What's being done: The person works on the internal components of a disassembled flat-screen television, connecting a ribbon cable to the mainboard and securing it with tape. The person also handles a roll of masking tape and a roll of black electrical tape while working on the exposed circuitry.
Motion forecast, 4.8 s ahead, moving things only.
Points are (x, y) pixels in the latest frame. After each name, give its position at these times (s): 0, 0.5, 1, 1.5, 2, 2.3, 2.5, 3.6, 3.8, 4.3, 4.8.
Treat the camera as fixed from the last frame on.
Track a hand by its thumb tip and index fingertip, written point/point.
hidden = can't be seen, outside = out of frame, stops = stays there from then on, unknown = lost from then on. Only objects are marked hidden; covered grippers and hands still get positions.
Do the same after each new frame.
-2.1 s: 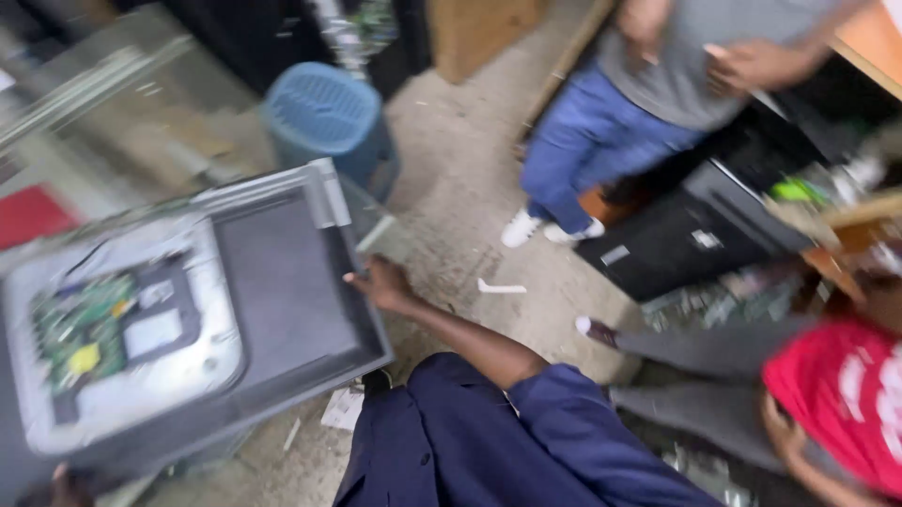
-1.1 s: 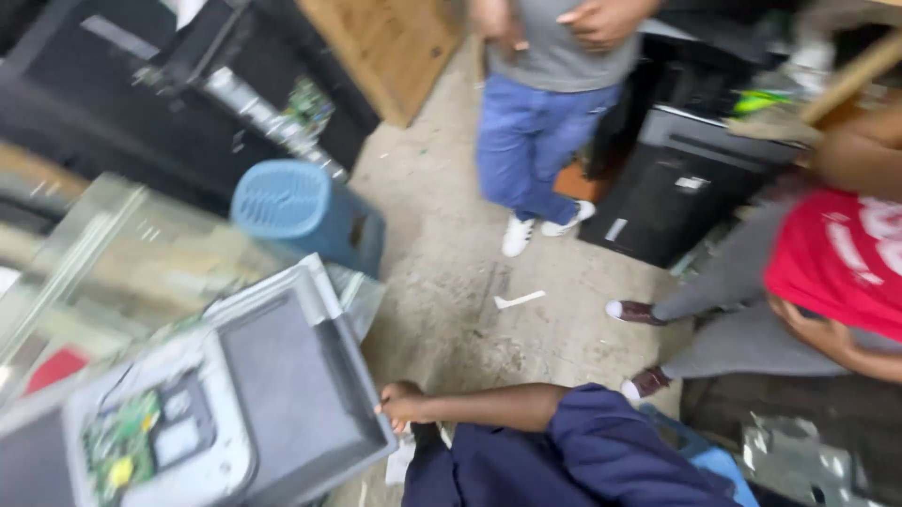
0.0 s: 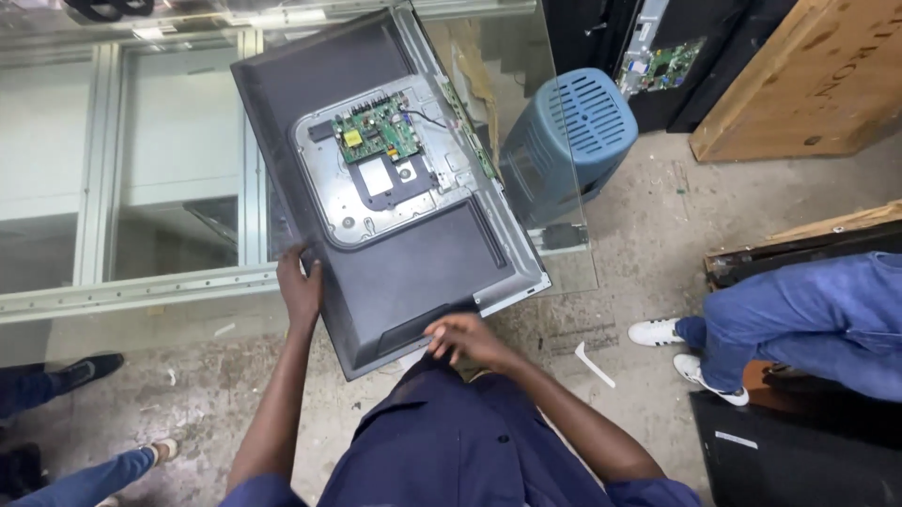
flat-screen television with exposed mainboard: (385, 176) (382, 175) (386, 181) (392, 184) (387, 190) (363, 194) (354, 191) (344, 185) (356, 177) (379, 171) (378, 169)
left hand: (314, 261)/(302, 244) (343, 367)/(342, 364) (319, 363)/(313, 360) (265, 329)/(250, 336) (389, 372)/(378, 362) (343, 370)/(323, 361) (317, 364)/(312, 355) (251, 296)/(256, 324) (239, 282)/(241, 310) (223, 219)/(216, 243) (269, 189)/(243, 177)
right hand: (438, 329)/(430, 326) (545, 266)/(542, 258) (536, 303)/(534, 297) (496, 353)/(496, 344) (474, 356)/(478, 354) (427, 370)/(430, 366) (418, 348)/(419, 352) (478, 73)/(500, 70) (498, 96)/(521, 100) (542, 174)/(565, 180) (447, 172)/(451, 175)

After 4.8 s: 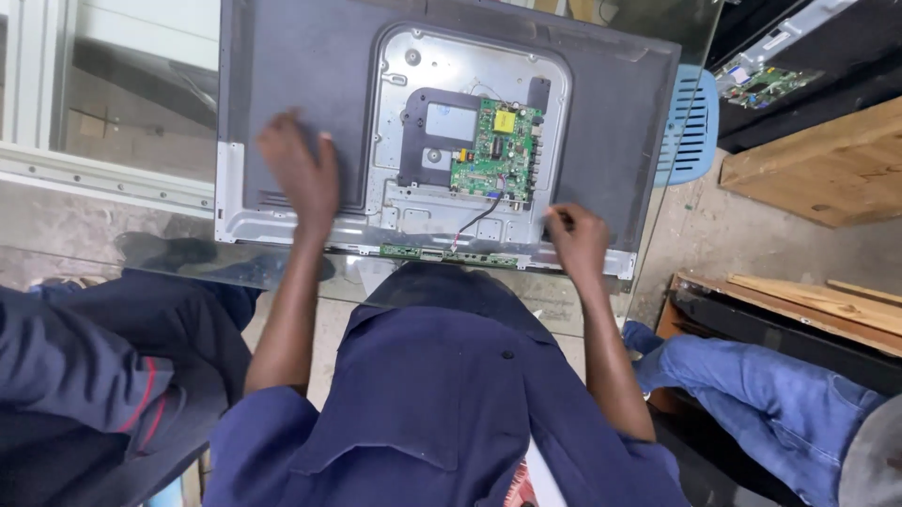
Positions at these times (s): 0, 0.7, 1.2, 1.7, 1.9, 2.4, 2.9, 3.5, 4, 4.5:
short black cable with white connector: (476, 221) (493, 223) (557, 197) (580, 200) (603, 183) stops
left hand: (325, 140)/(296, 116) (445, 187)/(442, 177) (445, 187)/(444, 186) (442, 227)/(447, 217) (442, 298)/(429, 319) (417, 352)/(414, 348) (415, 335)/(408, 332) (399, 333)/(394, 320) (392, 337)/(384, 344) (356, 367)/(357, 373)
right hand: (548, 211)/(549, 212) (508, 183)/(508, 196) (535, 145)/(543, 169) (613, 175)/(602, 188) (646, 181)/(631, 190) (587, 224)/(591, 205) (566, 282)/(561, 269) (536, 303)/(523, 295) (516, 305)/(504, 300) (514, 310)/(501, 306)

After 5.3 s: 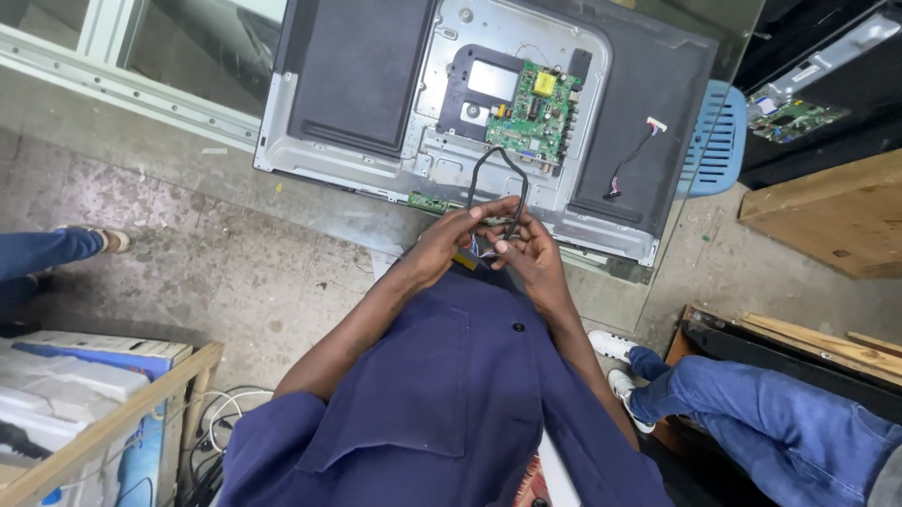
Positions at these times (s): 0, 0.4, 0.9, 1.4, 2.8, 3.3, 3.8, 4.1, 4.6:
long black cable with gold ribbon end: (498, 149) (515, 138) (536, 107) (538, 141) (512, 120) (506, 136) (510, 95) (512, 90) (511, 98)
left hand: (480, 210)/(514, 198) (469, 185)/(486, 189) (530, 198)/(530, 182) (527, 201)/(527, 181) (538, 186)/(528, 166) (536, 188)/(528, 168) (535, 192)/(522, 169) (534, 193)/(519, 172) (534, 198)/(517, 175)
right hand: (499, 242)/(503, 212) (542, 211)/(545, 202) (545, 180)/(543, 178) (542, 182)/(548, 176) (548, 199)/(554, 199) (546, 200)/(553, 200) (543, 192)/(548, 197) (538, 194)/(548, 200) (537, 197)/(548, 200)

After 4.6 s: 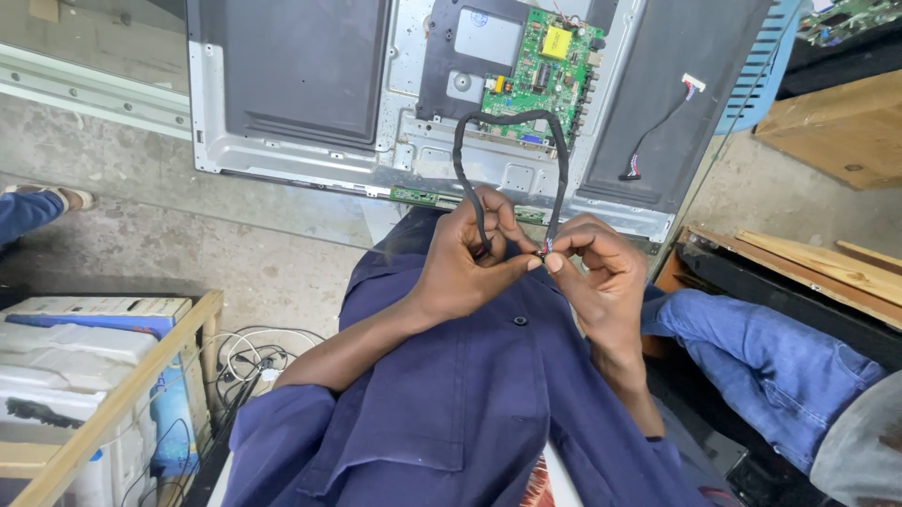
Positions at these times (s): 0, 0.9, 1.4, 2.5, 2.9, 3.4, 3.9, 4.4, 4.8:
long black cable with gold ribbon end: (509, 118) (587, 228) (584, 162) (579, 157) (574, 161) (528, 166) (458, 42) (456, 48) (447, 57)
left hand: (539, 256)/(517, 229) (521, 229)/(527, 225) (519, 202)/(523, 202) (508, 204)/(520, 199) (509, 209)/(523, 202) (515, 202)/(517, 201) (425, 145)/(428, 130) (417, 155)/(422, 139) (389, 144)/(397, 137)
right hand: (542, 252)/(555, 253) (590, 168)/(590, 171) (570, 107)/(569, 114) (537, 93)/(542, 96) (539, 105)/(546, 103) (547, 116)/(551, 114) (561, 105)/(569, 106) (554, 102)/(567, 111) (543, 109)/(563, 117)

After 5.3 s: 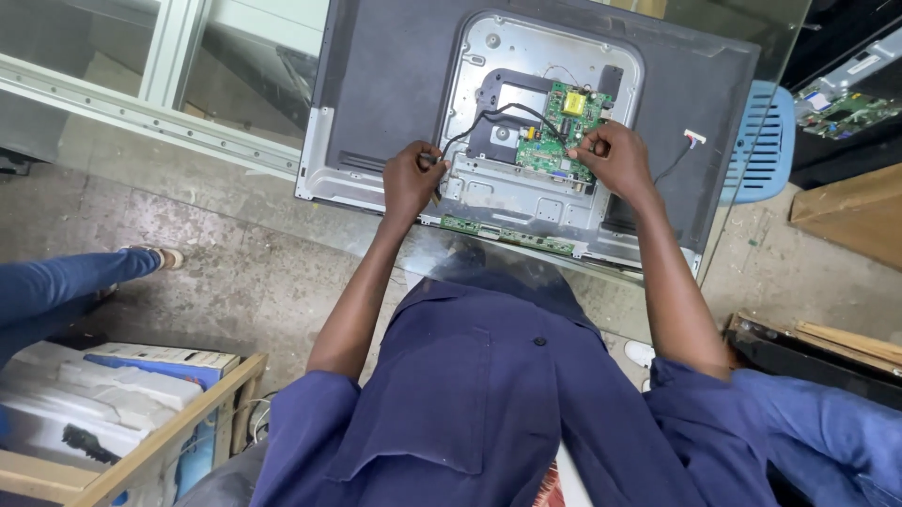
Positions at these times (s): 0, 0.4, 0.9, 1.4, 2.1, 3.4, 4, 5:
long black cable with gold ribbon end: (490, 113) (484, 115) (485, 112) (484, 129) (484, 101) (495, 94) (492, 97) (491, 105)
left hand: (448, 164)/(438, 156) (457, 174)/(447, 167) (466, 173)/(458, 155) (469, 183)/(466, 173) (468, 159)/(468, 152) (501, 151)/(485, 151) (499, 140)/(479, 156) (499, 151)/(490, 160)
right hand: (577, 152)/(584, 149) (522, 205)/(521, 205) (486, 233)/(486, 217) (505, 222)/(496, 217) (511, 153)/(508, 145) (507, 151)/(507, 151) (514, 208)/(517, 190) (515, 207)/(520, 190)

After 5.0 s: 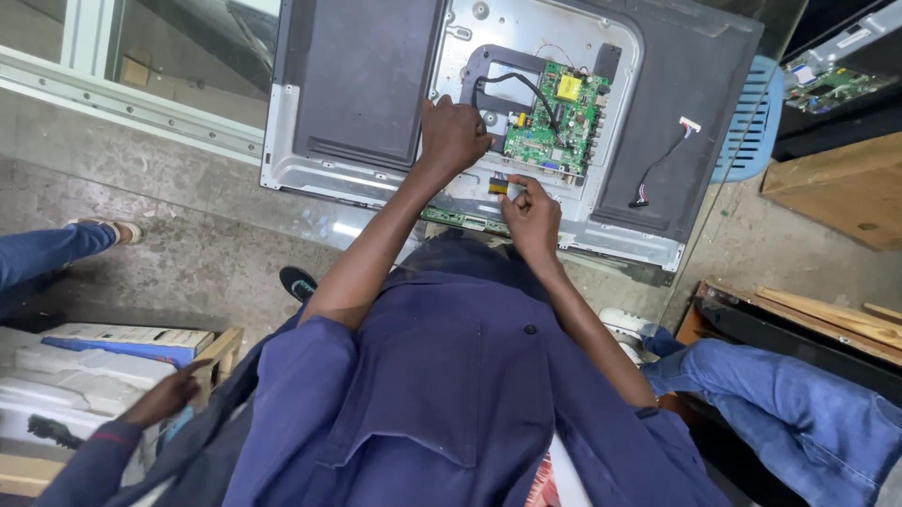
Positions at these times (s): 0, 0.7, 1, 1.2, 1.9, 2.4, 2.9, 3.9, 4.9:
long black cable with gold ribbon end: (479, 83) (478, 89) (476, 98) (476, 106) (477, 137) (469, 161) stops
left hand: (487, 135)/(477, 144) (476, 148)/(470, 149) (462, 219)/(461, 226) (461, 241)/(467, 244) (477, 232)/(479, 229) stops
right hand: (504, 197)/(509, 178) (503, 206)/(505, 189) (498, 216)/(498, 201) (496, 222)/(497, 208) (501, 222)/(502, 225) (504, 228)/(506, 231) (498, 224)/(497, 225) (481, 219)/(485, 221) (474, 217)/(478, 222)

